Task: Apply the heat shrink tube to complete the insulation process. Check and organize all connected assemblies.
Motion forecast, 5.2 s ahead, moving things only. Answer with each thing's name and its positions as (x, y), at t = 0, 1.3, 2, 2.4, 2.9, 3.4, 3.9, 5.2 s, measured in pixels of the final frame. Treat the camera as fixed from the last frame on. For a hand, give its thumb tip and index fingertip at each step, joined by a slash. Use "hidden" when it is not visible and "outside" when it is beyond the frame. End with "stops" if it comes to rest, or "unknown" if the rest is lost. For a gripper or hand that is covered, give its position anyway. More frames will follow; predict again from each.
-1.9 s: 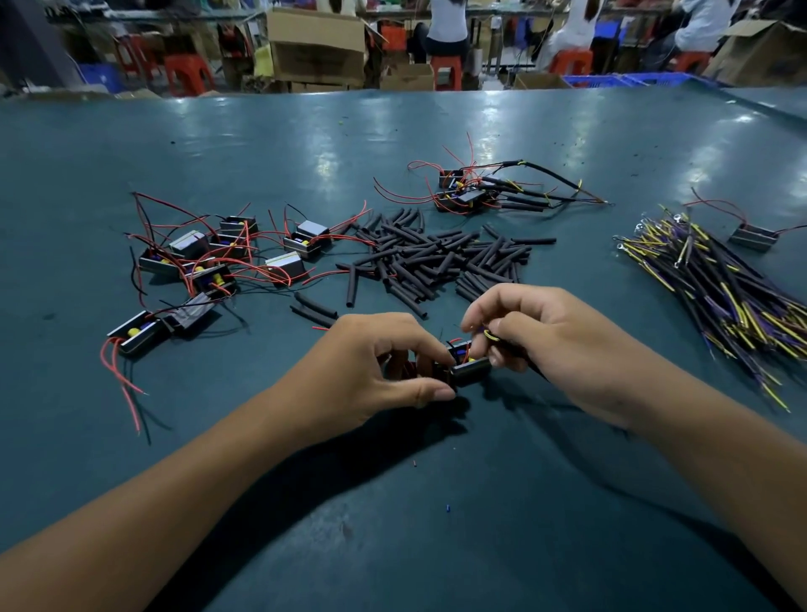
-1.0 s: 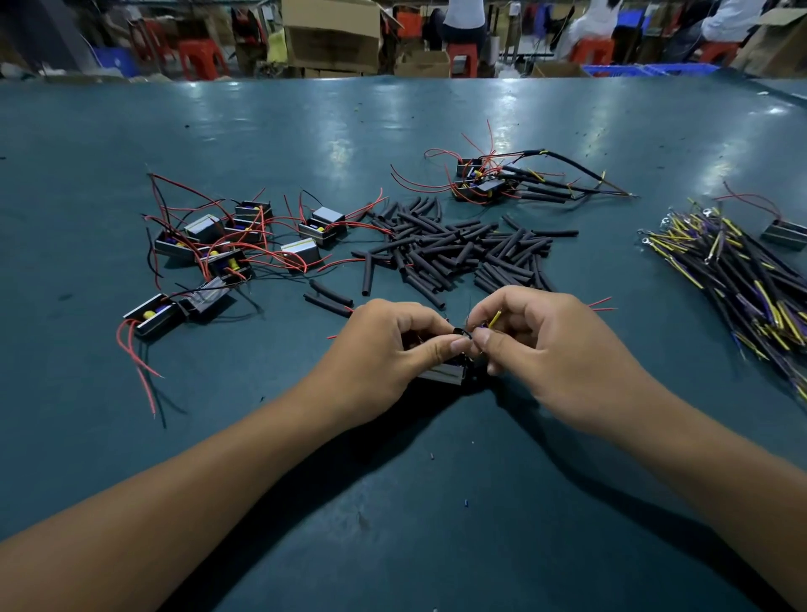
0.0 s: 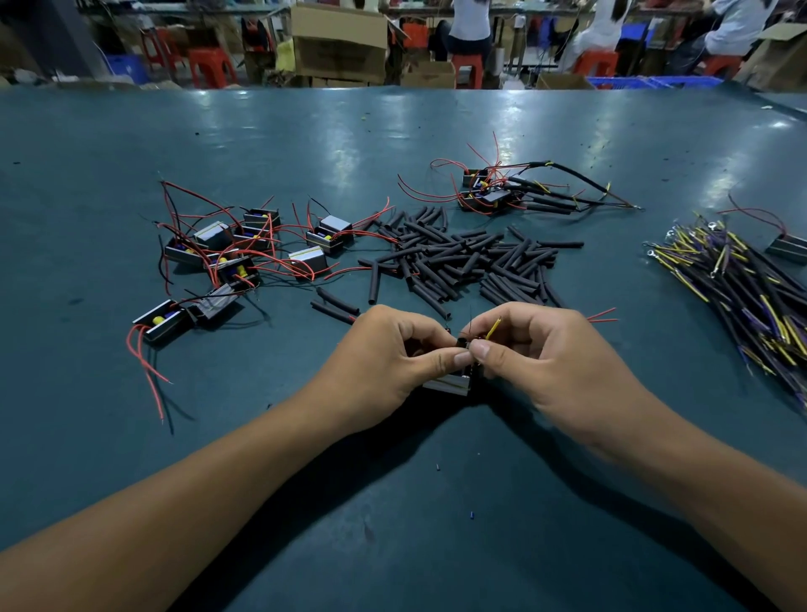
left hand: (472, 351)/(465, 361) (474, 353)/(464, 359) (474, 324)/(450, 336) (451, 323)/(446, 361) (453, 351)/(452, 338) (458, 336)/(449, 365) (453, 350)/(449, 341) (461, 338)/(455, 355)

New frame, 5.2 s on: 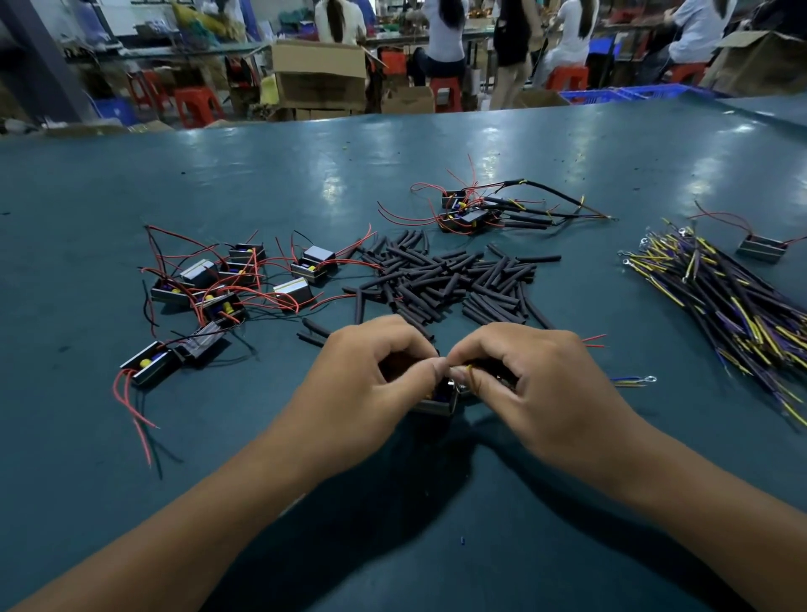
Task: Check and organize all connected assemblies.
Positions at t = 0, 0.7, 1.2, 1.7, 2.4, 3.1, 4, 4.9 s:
left hand: (441, 359)/(437, 376) (436, 364)/(435, 355) (436, 366)/(432, 378) (438, 362)/(426, 357) (425, 347)/(420, 352) (434, 363)/(434, 370) (445, 365)/(425, 384) (452, 381)/(442, 380)
right hand: (454, 372)/(449, 364) (455, 368)/(453, 368) (450, 371)/(447, 369) (451, 371)/(450, 374) (450, 373)/(454, 378) (455, 376)/(449, 370) (467, 359)/(455, 362) (461, 357)/(471, 353)

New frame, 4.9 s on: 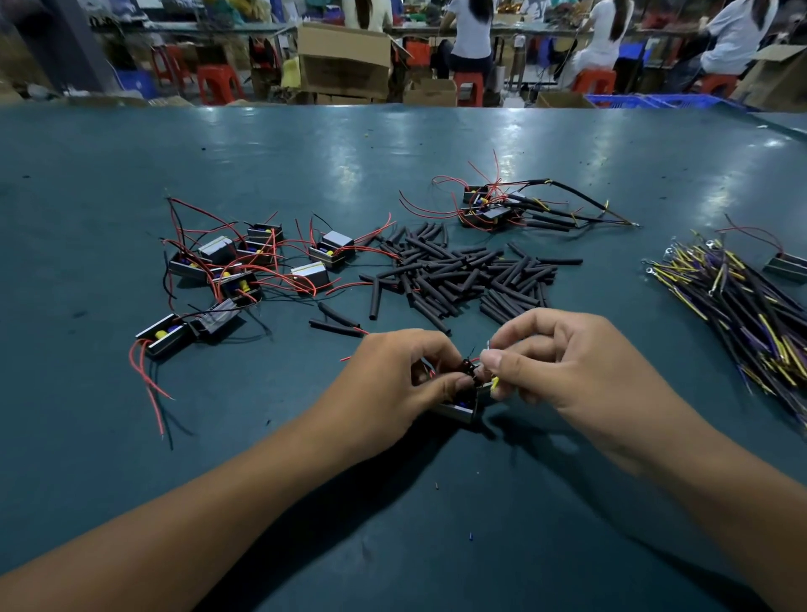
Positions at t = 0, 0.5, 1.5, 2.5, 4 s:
left hand: (470, 379)/(460, 378) (472, 385)/(460, 376) (462, 380)/(462, 373) (461, 358)/(450, 365) (455, 361)/(445, 360)
right hand: (482, 356)/(492, 353) (477, 359)/(485, 364) (471, 362)/(471, 368) (464, 371)/(464, 380) (461, 377)/(461, 381)

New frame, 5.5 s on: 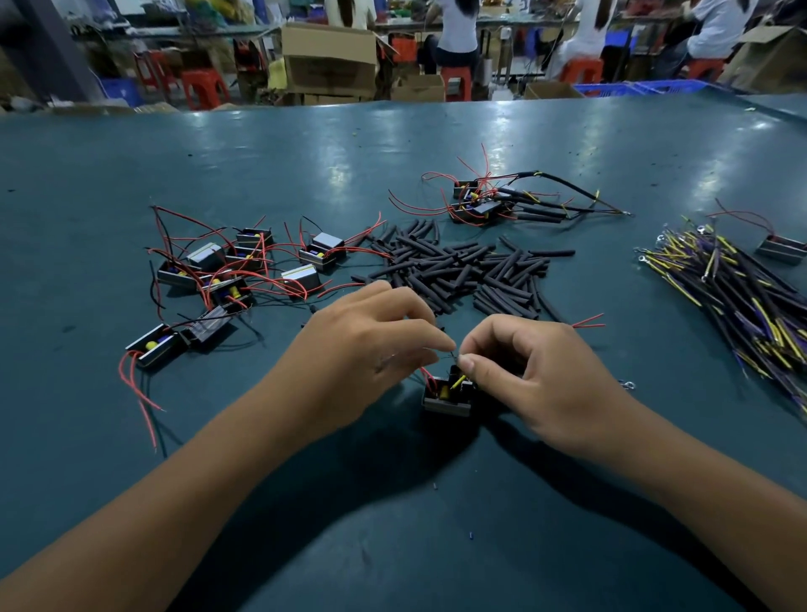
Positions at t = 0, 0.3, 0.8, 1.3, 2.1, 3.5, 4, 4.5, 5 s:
small black module with red wires: (448, 396) (446, 398) (448, 397) (445, 401) (442, 402) (447, 405) (452, 403) (469, 411) (468, 410)
black sleeved cable with yellow and purple wires: (507, 365) (505, 367) (502, 370) (504, 368) (499, 372) (507, 367) (514, 364) (522, 363) (529, 365)
left hand: (434, 347)/(443, 342) (442, 346)/(436, 352) (442, 361)/(430, 383) (439, 372)/(443, 351) (444, 365)/(427, 385) (445, 358)/(436, 351) (453, 353)/(451, 359) (468, 389)/(463, 383) (478, 383)/(475, 377)
right hand: (457, 359)/(467, 371) (455, 363)/(463, 374) (455, 369)/(457, 374) (457, 365)/(464, 376) (453, 370)/(456, 378) (459, 364)/(463, 374) (468, 359)/(470, 369) (480, 365)/(482, 370) (486, 363)/(482, 364)

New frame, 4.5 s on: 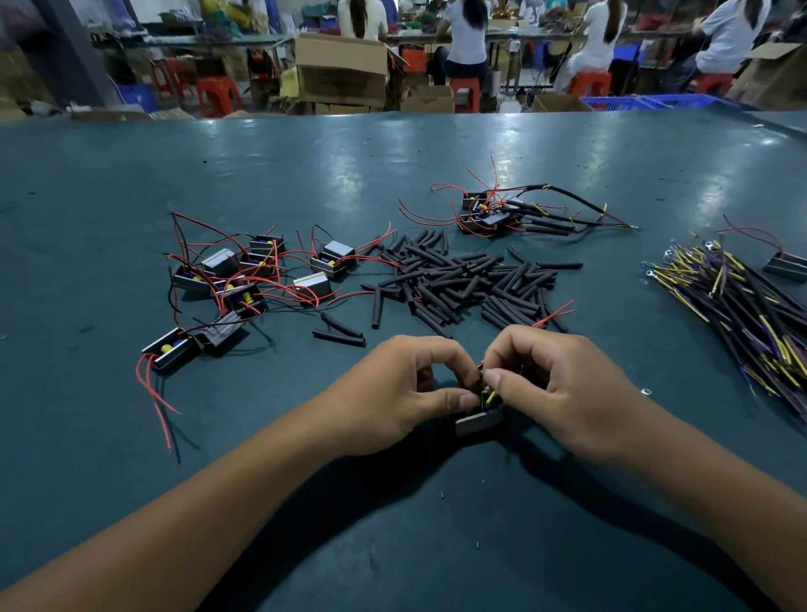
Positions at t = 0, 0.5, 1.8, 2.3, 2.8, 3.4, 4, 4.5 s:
black sleeved cable with yellow and purple wires: (530, 375) (537, 376) (542, 372) (535, 375) (537, 371) (536, 394) (531, 398) (526, 389)
left hand: (476, 399)/(471, 393) (486, 393)/(483, 387) (479, 384)/(476, 387) (480, 385)/(477, 387) (482, 386)/(483, 385) (479, 385)/(482, 381) (494, 397)/(491, 389) (496, 379)/(505, 371)
right hand: (488, 375)/(490, 381) (494, 373)/(490, 374) (495, 374)/(497, 376) (499, 382)/(494, 381) (492, 373)/(499, 394) (494, 379)/(505, 399) (497, 377)/(510, 400) (505, 373)/(508, 386)

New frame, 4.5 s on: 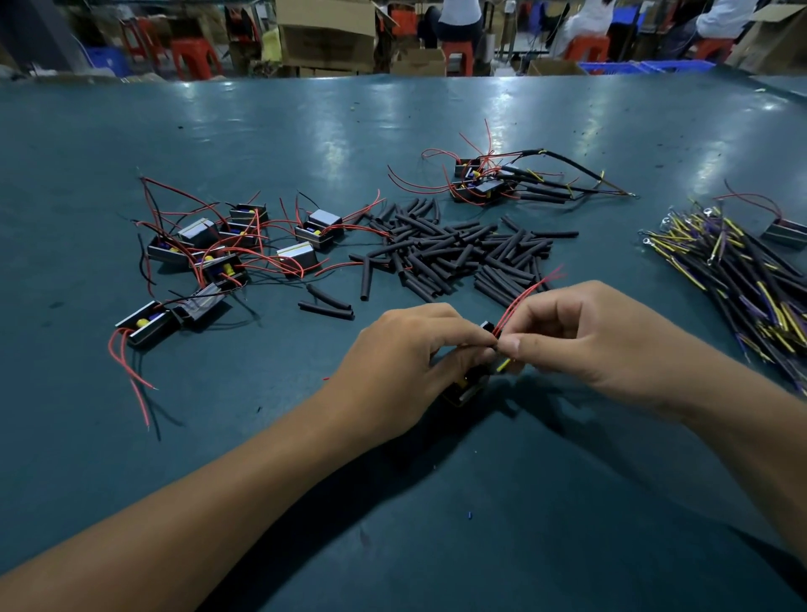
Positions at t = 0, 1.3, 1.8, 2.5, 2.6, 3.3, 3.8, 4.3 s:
small black module with red wires: (468, 389) (471, 385) (452, 368) (454, 378) (456, 376) (456, 376) (455, 375) (452, 381)
black sleeved cable with yellow and purple wires: (520, 358) (530, 335) (527, 324) (527, 339) (529, 340) (539, 338) (544, 338) (539, 347)
left hand: (489, 348)/(498, 341) (493, 376)/(479, 362) (483, 360)/(473, 355) (474, 356)/(467, 352) (473, 357)/(465, 353) (474, 351)/(464, 351) (476, 349)/(469, 348) (473, 353)/(484, 342)
right hand: (498, 343)/(501, 356) (498, 340)/(497, 345) (484, 325)/(510, 337) (488, 352)/(487, 346) (486, 354)/(486, 342) (486, 337)/(485, 340) (492, 334)/(491, 338) (495, 349)/(492, 349)

